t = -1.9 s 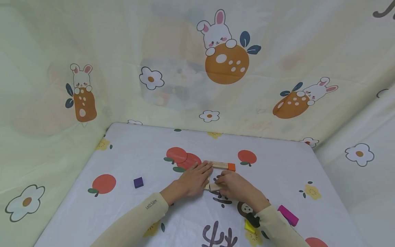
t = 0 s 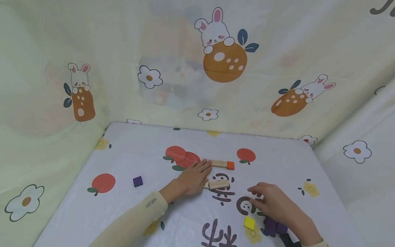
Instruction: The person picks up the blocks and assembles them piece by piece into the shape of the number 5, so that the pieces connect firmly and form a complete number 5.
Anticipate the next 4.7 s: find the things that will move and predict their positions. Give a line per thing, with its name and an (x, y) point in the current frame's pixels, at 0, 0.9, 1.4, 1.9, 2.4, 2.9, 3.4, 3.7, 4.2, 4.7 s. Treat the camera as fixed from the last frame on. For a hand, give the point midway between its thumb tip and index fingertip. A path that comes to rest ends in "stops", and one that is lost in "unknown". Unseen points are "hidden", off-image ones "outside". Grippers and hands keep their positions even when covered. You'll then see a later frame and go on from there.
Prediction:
yellow cube: (249, 223) (249, 222) (249, 222) (249, 217) (245, 191) (237, 183) (235, 183) stops
right hand: (252, 195) (248, 220) (249, 222) (249, 217) (247, 191) (240, 183) (237, 183) stops

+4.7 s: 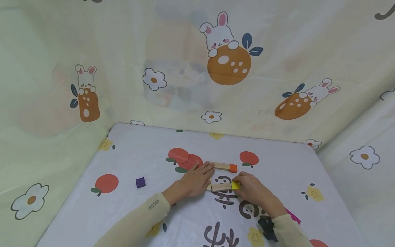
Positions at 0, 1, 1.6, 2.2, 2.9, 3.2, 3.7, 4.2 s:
magenta rectangular block: (294, 217) (294, 217) (294, 217) (294, 217) (286, 213) (286, 211) (279, 203) (258, 206)
right hand: (238, 186) (238, 188) (248, 182) (265, 187) (285, 209) (283, 208) (277, 196) (255, 200)

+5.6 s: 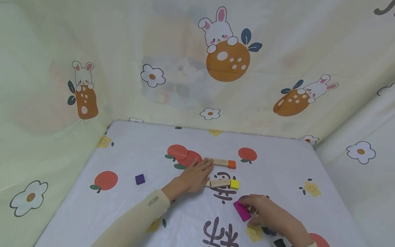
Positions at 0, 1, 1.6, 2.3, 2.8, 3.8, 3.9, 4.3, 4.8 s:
magenta rectangular block: (242, 211) (234, 202) (232, 198) stops
right hand: (247, 212) (239, 203) (237, 200) (237, 198) (237, 198) (239, 198) (239, 197) (241, 195) (268, 193)

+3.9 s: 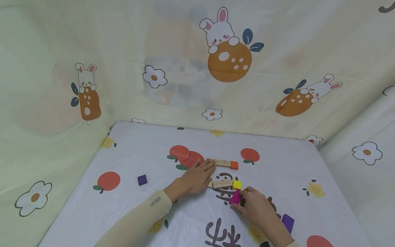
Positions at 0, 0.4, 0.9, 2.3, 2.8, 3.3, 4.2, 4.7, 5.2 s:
purple rectangular block: (288, 223) (288, 223) (288, 223) (287, 224) (287, 224) (286, 224) (286, 227) (281, 218) (254, 213)
dark purple cube: hidden hidden hidden (173, 199) (173, 199) (173, 199) (175, 199) (177, 206) (180, 210)
left hand: (220, 170) (220, 170) (220, 170) (219, 168) (208, 171) (185, 189) (181, 198) (185, 204) (187, 209)
right hand: (241, 198) (243, 196) (270, 194) (284, 220) (285, 220) (286, 223) (288, 226) (281, 216) (256, 211)

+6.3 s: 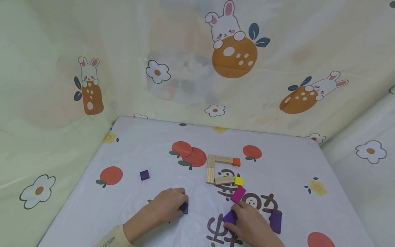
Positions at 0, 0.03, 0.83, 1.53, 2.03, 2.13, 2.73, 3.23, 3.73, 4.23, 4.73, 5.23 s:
purple rectangular block: (230, 218) (230, 218) (226, 212) (224, 211) (225, 207) stops
purple rectangular block: (276, 221) (276, 221) (276, 221) (276, 221) (276, 221) (276, 221) (276, 221) (276, 221) (275, 220) (274, 226) (261, 230) (235, 232)
right hand: (233, 216) (232, 216) (231, 208) (233, 214) (233, 209) (233, 209) (237, 205) (270, 204) (273, 217) (273, 225) (260, 230) (237, 230)

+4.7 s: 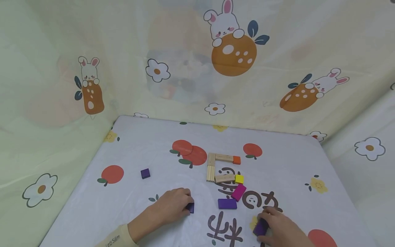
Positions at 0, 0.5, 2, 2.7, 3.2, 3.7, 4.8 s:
purple rectangular block: (261, 228) (235, 229) (215, 225) (205, 210) (206, 201) (208, 199) (210, 198)
dark purple cube: (190, 207) (191, 207) (187, 205) (183, 200) (182, 200) (183, 202) (184, 203)
left hand: (199, 206) (199, 206) (195, 204) (190, 199) (189, 199) (190, 200) (192, 202)
right hand: (261, 228) (237, 228) (223, 225) (213, 211) (214, 202) (215, 199) (220, 196)

